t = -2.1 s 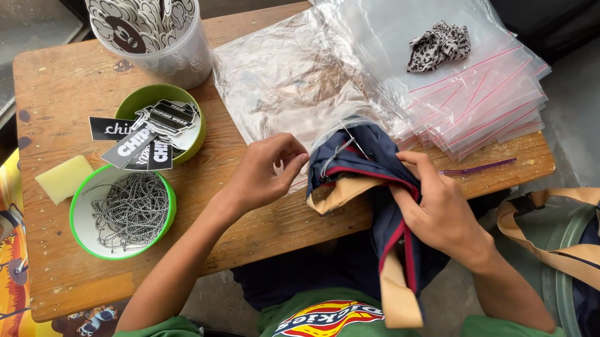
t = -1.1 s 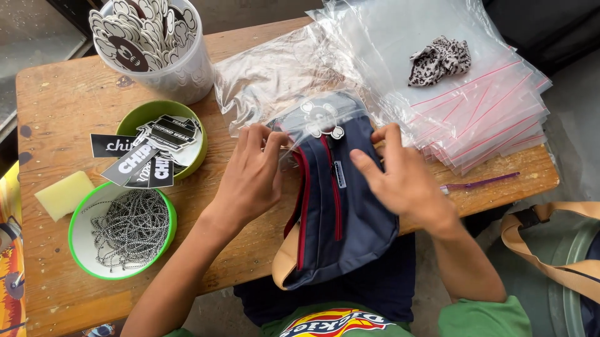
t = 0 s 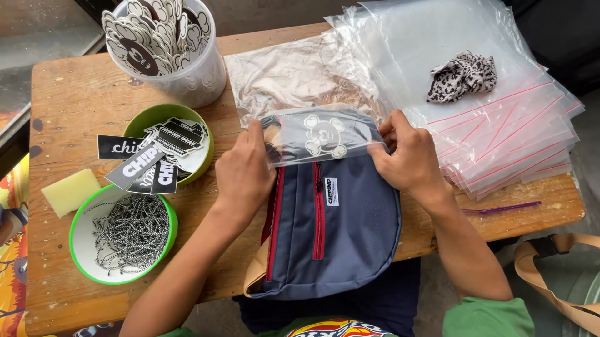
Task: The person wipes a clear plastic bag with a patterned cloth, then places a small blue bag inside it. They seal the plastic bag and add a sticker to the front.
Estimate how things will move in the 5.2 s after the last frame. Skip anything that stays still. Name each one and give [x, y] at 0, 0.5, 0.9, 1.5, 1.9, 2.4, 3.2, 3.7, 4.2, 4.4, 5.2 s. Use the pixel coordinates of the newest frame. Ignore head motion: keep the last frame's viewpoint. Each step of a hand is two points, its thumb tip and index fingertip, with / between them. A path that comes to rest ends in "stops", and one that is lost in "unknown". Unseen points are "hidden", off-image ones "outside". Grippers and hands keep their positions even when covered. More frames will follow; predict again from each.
navy blue sling bag with red zippers: [328, 204] [327, 205] [320, 198] [320, 197] [306, 194] [307, 194] [318, 197] [305, 196] [311, 192] [311, 191] [306, 192]
clear plastic bag: [307, 98] [302, 100] [300, 97] [301, 100] [293, 99] [292, 100] [288, 98] [279, 97] stops
left hand: [262, 164]/[259, 135] [292, 177]/[267, 150] [281, 162]/[265, 130] [276, 168]/[283, 147] [269, 155]/[268, 147] [277, 150]/[271, 145] [270, 170]/[275, 150] [258, 165]/[266, 141] [254, 171]/[249, 149] [262, 166]/[252, 147] [254, 168]/[246, 155]
right hand: [369, 144]/[383, 137] [375, 148]/[383, 141] [368, 147]/[376, 124] [374, 147]/[370, 129] [362, 148]/[363, 135] [361, 145]/[361, 133] [355, 140]/[361, 123] [283, 172]/[267, 163] [290, 162]/[278, 160] [289, 162]/[270, 163] [280, 163]/[268, 155]

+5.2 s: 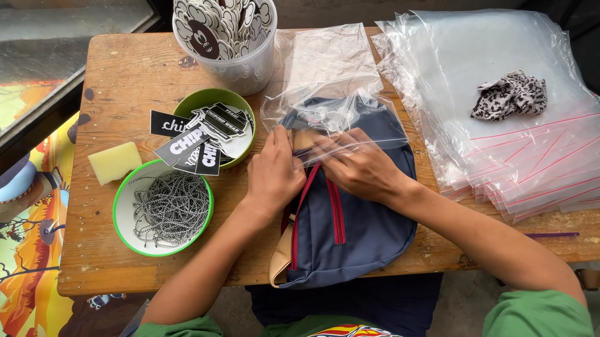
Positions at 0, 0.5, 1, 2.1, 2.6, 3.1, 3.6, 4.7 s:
left hand: [294, 161]/[288, 147] [294, 156]/[289, 141] [302, 149]/[291, 146] [294, 145]/[289, 145] [310, 151]/[288, 148] [307, 153]/[289, 148] [301, 149]/[288, 146] [303, 157]/[295, 143]
right hand: [325, 160]/[313, 150] [327, 153]/[316, 148] [322, 147]/[309, 144] [337, 158]/[303, 152] [329, 155]/[311, 149] [308, 151]/[309, 148] [313, 155]/[312, 149] [302, 149]/[313, 129]

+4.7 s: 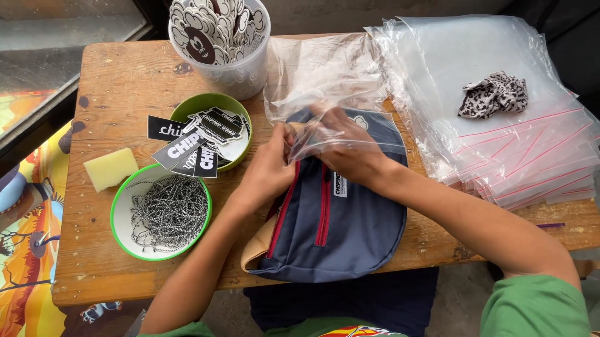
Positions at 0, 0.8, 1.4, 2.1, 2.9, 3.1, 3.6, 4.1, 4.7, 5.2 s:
navy blue sling bag with red zippers: [336, 193] [344, 193] [345, 197] [342, 188] [344, 183] [346, 180] [345, 167] [344, 162] [346, 157] [345, 146]
clear plastic bag: [328, 95] [336, 96] [340, 101] [338, 101] [338, 102] [338, 103] [341, 99] [339, 104] [343, 103] [344, 105]
left hand: [299, 158]/[290, 144] [312, 169]/[295, 156] [302, 175]/[287, 171] [303, 175]/[289, 161] [303, 181]/[290, 167] [306, 176]/[289, 172] [310, 178]/[296, 160] [306, 170]/[292, 166] [303, 167]/[294, 158] [316, 160]/[299, 131]
right hand: [298, 148]/[308, 130] [313, 217]/[314, 152] [403, 159]/[400, 134] [404, 162]/[400, 121] [388, 193]/[395, 126] [391, 177]/[396, 124] [397, 173]/[403, 124] [404, 158]/[409, 144] [399, 214]/[389, 137] [405, 194]/[397, 160]

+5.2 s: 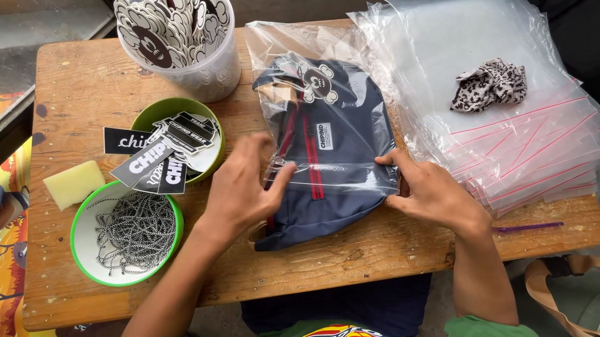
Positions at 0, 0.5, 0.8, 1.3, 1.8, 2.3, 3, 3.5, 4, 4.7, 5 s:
clear plastic bag: [322, 108] [319, 116] [319, 119] [323, 113] [317, 114] [308, 104] [315, 112] [312, 106] [311, 109] stops
left hand: [291, 172]/[271, 140] [286, 144]/[270, 121] [292, 143]/[273, 109] [310, 198]/[288, 150] [303, 175]/[301, 177] [306, 185]/[304, 185] [303, 171]/[282, 130] [309, 180]/[294, 138] [293, 158]/[257, 111] [300, 163]/[260, 116] [306, 173]/[262, 119]
right hand: [391, 200]/[382, 164] [387, 210]/[376, 175] [386, 209]/[375, 178] [400, 192]/[383, 165] [305, 211]/[297, 170] [270, 131]/[263, 101] [268, 151]/[256, 126] [279, 137]/[264, 106] [267, 154]/[258, 118] [268, 161]/[256, 123] [275, 170]/[268, 123]

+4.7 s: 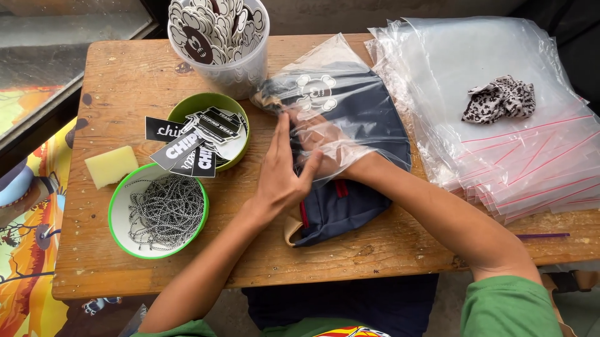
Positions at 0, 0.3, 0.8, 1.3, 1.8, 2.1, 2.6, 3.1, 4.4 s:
navy blue sling bag with red zippers: [341, 152] [341, 150] [345, 137] [347, 129] [349, 110] [346, 113] [350, 106] [342, 111] [346, 133]
clear plastic bag: [334, 110] [334, 112] [343, 112] [346, 119] [350, 107] [346, 110] [350, 109] [342, 113] [346, 136]
left hand: [322, 156]/[286, 113] [327, 166]/[288, 115] [349, 232]/[316, 136] [327, 208]/[305, 133] [317, 177]/[295, 148] [323, 193]/[304, 152] [303, 178]/[296, 153] [295, 190]/[293, 185] [344, 131]/[337, 86]
right hand: [289, 157]/[280, 121] [296, 165]/[292, 120] [389, 207]/[400, 123] [412, 181]/[398, 144] [377, 177]/[397, 128] [400, 164]/[396, 138] [413, 155]/[428, 125] [400, 169]/[399, 143] [349, 119]/[365, 76]

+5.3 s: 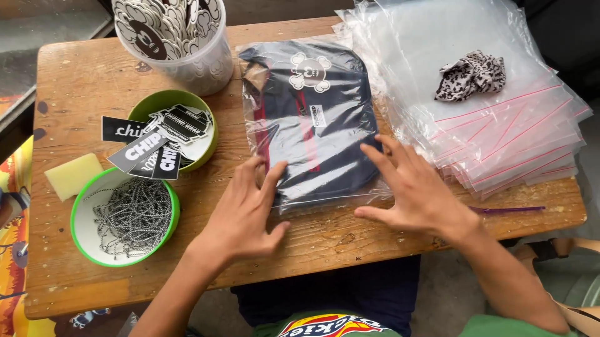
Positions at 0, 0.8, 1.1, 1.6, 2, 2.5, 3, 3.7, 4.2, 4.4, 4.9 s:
navy blue sling bag with red zippers: [311, 124] [311, 123] [310, 125] [312, 120] [313, 119] [312, 119] [311, 125] [307, 130] [306, 134] [307, 136] [298, 148]
clear plastic bag: [311, 126] [312, 125] [310, 128] [313, 122] [313, 122] [313, 123] [311, 127] [308, 133] [307, 137] [308, 139] [298, 152]
left hand: [290, 220]/[284, 160] [262, 214]/[268, 168] [265, 221]/[267, 181] [262, 205]/[261, 194] [265, 208]/[266, 197] [263, 199]/[261, 193] [305, 220]/[301, 172] [309, 201]/[309, 202] [312, 191]/[308, 143] [314, 192]/[308, 145] [184, 223]/[186, 199]
right hand: [355, 207]/[363, 143] [376, 165]/[374, 169] [373, 175]/[370, 170] [374, 175]/[370, 165] [373, 176]/[369, 166] [373, 175]/[369, 165] [379, 185]/[367, 164] [367, 191]/[370, 191] [312, 172]/[321, 126] [311, 174]/[319, 130] [218, 174]/[221, 157]

